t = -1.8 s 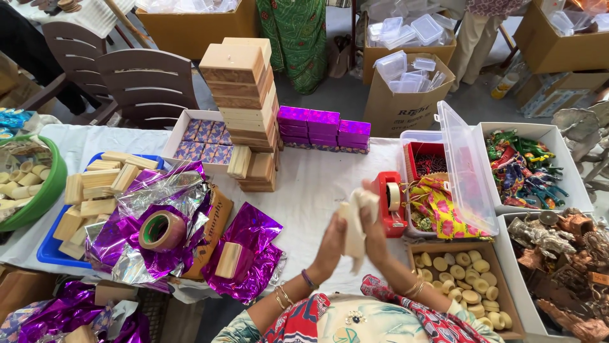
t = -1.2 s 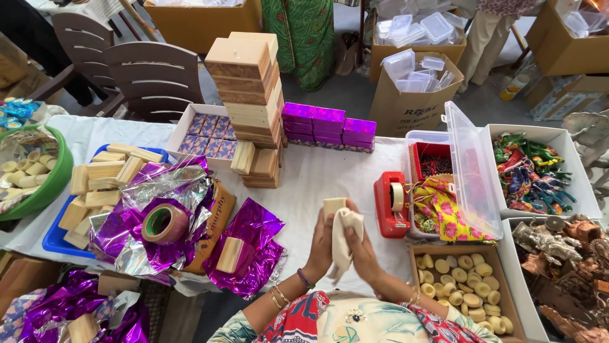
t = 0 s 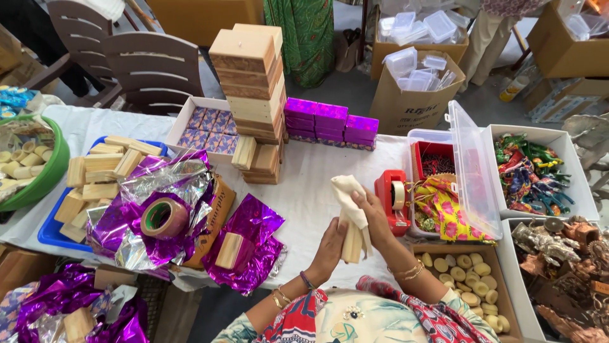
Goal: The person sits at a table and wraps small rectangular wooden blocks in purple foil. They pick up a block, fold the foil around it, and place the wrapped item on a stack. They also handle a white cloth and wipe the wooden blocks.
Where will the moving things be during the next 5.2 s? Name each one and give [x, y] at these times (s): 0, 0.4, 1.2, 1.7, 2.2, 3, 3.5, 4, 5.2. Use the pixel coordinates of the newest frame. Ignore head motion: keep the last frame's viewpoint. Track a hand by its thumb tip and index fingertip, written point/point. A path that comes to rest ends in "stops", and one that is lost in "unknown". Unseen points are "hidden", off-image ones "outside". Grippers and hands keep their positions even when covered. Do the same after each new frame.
small pale wooden block: [352, 240] [354, 242] [359, 245] [341, 240] [335, 238] [348, 238] [349, 240] [315, 223] [310, 201]
white cloth: [351, 200] [342, 229] [359, 211] [347, 228] [341, 224] [355, 215] [360, 214] [341, 214] [301, 225]
left hand: [343, 229]/[350, 224] [358, 254]/[355, 234] [361, 256]/[357, 224] [337, 235]/[353, 223] [329, 215]/[345, 208] [335, 226]/[343, 208] [336, 232]/[346, 208] [313, 209]/[323, 210] [301, 199]/[313, 192]
right hand: [356, 195]/[348, 186] [350, 220]/[348, 210] [362, 214]/[349, 213] [344, 233]/[337, 216] [337, 225]/[335, 201] [353, 221]/[359, 189] [354, 218]/[354, 202] [336, 214]/[345, 195] [307, 218]/[321, 191]

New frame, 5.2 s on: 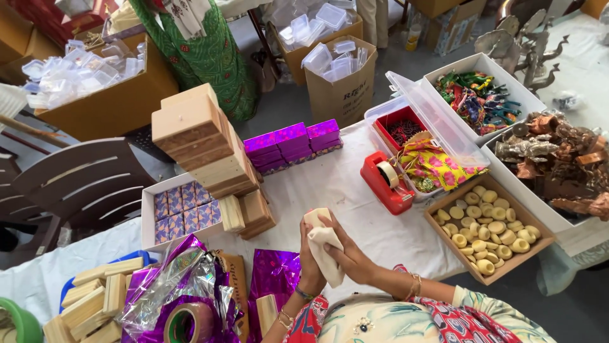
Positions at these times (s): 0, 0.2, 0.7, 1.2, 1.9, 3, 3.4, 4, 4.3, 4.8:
small pale wooden block: [318, 225] [339, 245] [343, 235] [328, 223] [309, 206] [316, 213] [313, 215] [315, 213] [313, 212] [317, 223]
white cloth: [326, 252] [327, 206] [328, 197] [328, 218] [316, 225] [321, 215] [324, 225] [323, 214] [319, 216] [315, 216]
left hand: [309, 228]/[315, 214] [315, 229]/[318, 213] [325, 220]/[322, 204] [332, 226]/[319, 205] [301, 214]/[313, 199] [302, 221]/[308, 202] [299, 217]/[309, 201] [304, 218]/[307, 201] [306, 216]/[313, 202] [303, 218]/[314, 202]
right hand: [328, 243]/[325, 210] [329, 208]/[332, 175] [330, 195]/[327, 164] [332, 202]/[323, 186] [326, 234]/[311, 218] [323, 225]/[323, 193] [323, 234]/[324, 203] [322, 225]/[323, 192] [322, 223]/[319, 193] [323, 228]/[317, 198]

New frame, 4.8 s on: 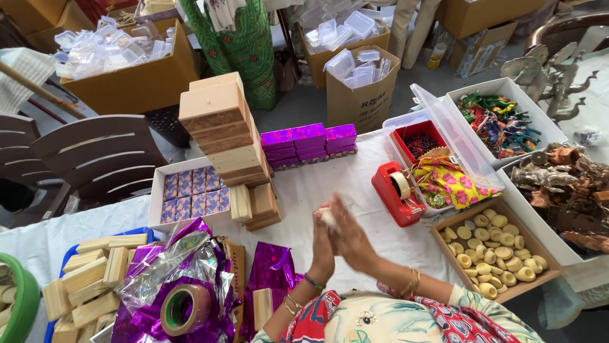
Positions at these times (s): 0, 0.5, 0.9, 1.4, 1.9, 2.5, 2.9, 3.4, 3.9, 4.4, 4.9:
small pale wooden block: [329, 225] [331, 236] [334, 245] [332, 247] [324, 229] [336, 242] [332, 239] [333, 243] [330, 245] [346, 219] [355, 223]
white cloth: [328, 217] [322, 234] [318, 210] [310, 207] [341, 254] [342, 230] [338, 223] [333, 228] [326, 235] [319, 256] [335, 248]
left hand: [317, 217]/[328, 204] [307, 226]/[324, 212] [312, 231]/[320, 214] [318, 229]/[319, 213] [332, 231]/[316, 212] [350, 249]/[347, 241] [342, 245]/[335, 224] [346, 246]/[339, 228] [342, 247]/[336, 234] [342, 249]/[334, 234] [350, 249]/[344, 234]
right hand: [335, 230]/[333, 199] [329, 243]/[320, 219] [326, 217]/[313, 196] [314, 216]/[304, 202] [339, 213]/[324, 219] [337, 228]/[341, 224] [333, 224]/[335, 204] [335, 231]/[332, 212] [328, 236]/[323, 224] [315, 252]/[314, 239] [335, 252]/[328, 240]

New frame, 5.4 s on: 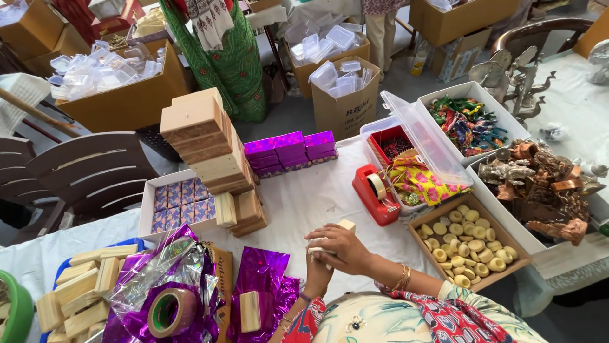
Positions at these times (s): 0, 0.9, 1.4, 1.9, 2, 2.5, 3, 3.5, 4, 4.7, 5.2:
small pale wooden block: [344, 230] [321, 251] [316, 238] [313, 238] [322, 231] [319, 232] [317, 230] [325, 227] [307, 230] [301, 226] [297, 224]
white cloth: [319, 251] [309, 240] [312, 213] [310, 216] [297, 233] [298, 226] [309, 219] [327, 209] [332, 248] [302, 228] [290, 233]
left hand: [337, 253]/[330, 239] [330, 252]/[324, 238] [325, 246]/[319, 230] [322, 243]/[317, 227] [323, 245]/[318, 231] [324, 239]/[320, 226] [328, 234]/[326, 222] [335, 233]/[330, 220] [306, 220]/[296, 200] [293, 218]/[310, 211] [282, 217]/[301, 202]
right hand: [317, 253]/[311, 247] [309, 236]/[300, 230] [313, 218]/[304, 214] [311, 219]/[305, 215] [301, 232]/[294, 225] [301, 226]/[295, 220] [312, 218]/[307, 214] [329, 207]/[324, 210] [320, 225]/[310, 227] [305, 235]/[292, 215] [297, 239]/[283, 220]

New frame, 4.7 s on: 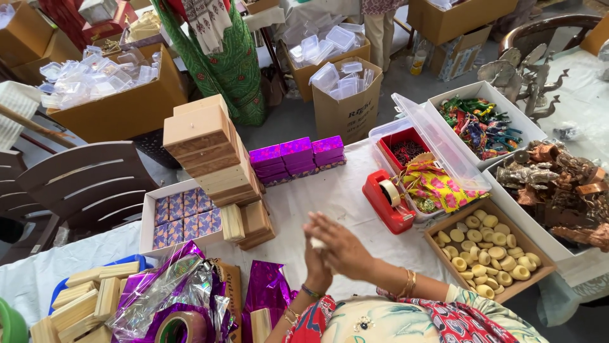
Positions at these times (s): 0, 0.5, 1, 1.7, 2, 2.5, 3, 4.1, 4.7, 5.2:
small pale wooden block: [316, 239] [310, 236] [309, 234] [331, 257] [309, 235] [305, 233] [317, 243] [319, 247] [325, 258] [340, 256]
white cloth: [318, 242] [307, 249] [318, 242] [309, 228] [316, 252] [315, 251] [316, 239] [316, 233] [336, 236] [342, 223]
left hand: [306, 230]/[323, 221] [294, 229]/[313, 212] [290, 229]/[308, 213] [298, 232]/[315, 215] [284, 229]/[302, 214] [282, 228]/[297, 210] [296, 226]/[309, 208] [298, 228]/[312, 212] [341, 265]/[321, 240] [352, 268]/[345, 251]
right hand: [321, 249]/[306, 228] [315, 255]/[299, 235] [321, 251]/[304, 233] [315, 234]/[303, 213] [321, 260]/[306, 237] [320, 261]/[304, 233] [324, 248]/[313, 223] [329, 250]/[311, 229] [336, 242]/[323, 246] [342, 231]/[338, 217]

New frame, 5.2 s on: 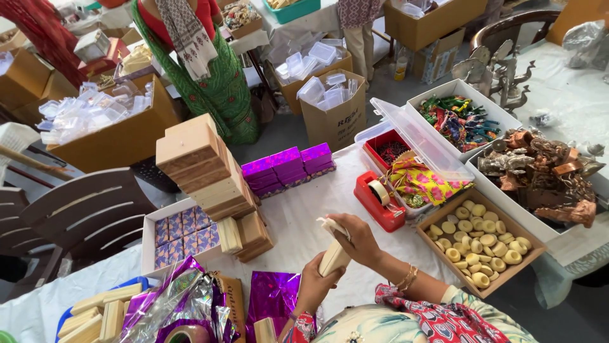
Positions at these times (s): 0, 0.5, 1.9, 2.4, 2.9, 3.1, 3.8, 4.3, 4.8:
small pale wooden block: [334, 257] [341, 241] [337, 235] [329, 223] [318, 216] [345, 232] [349, 240] [366, 240] [366, 241]
white cloth: [332, 225] [343, 212] [352, 240] [348, 229] [336, 226] [332, 201] [337, 207] [356, 208] [357, 212]
left hand: [346, 268]/[339, 253] [354, 247]/[340, 231] [335, 250]/[333, 232] [334, 241]/[330, 225] [316, 236]/[314, 219] [341, 236]/[328, 218] [334, 235]/[336, 226] [351, 237]/[347, 223] [352, 236]/[355, 224]
right hand: [332, 232]/[328, 219] [346, 218]/[344, 201] [350, 244]/[345, 212] [346, 238]/[342, 212] [334, 237]/[330, 204] [329, 213]/[328, 186] [336, 215]/[330, 193] [355, 214]/[348, 193] [361, 214]/[351, 201]

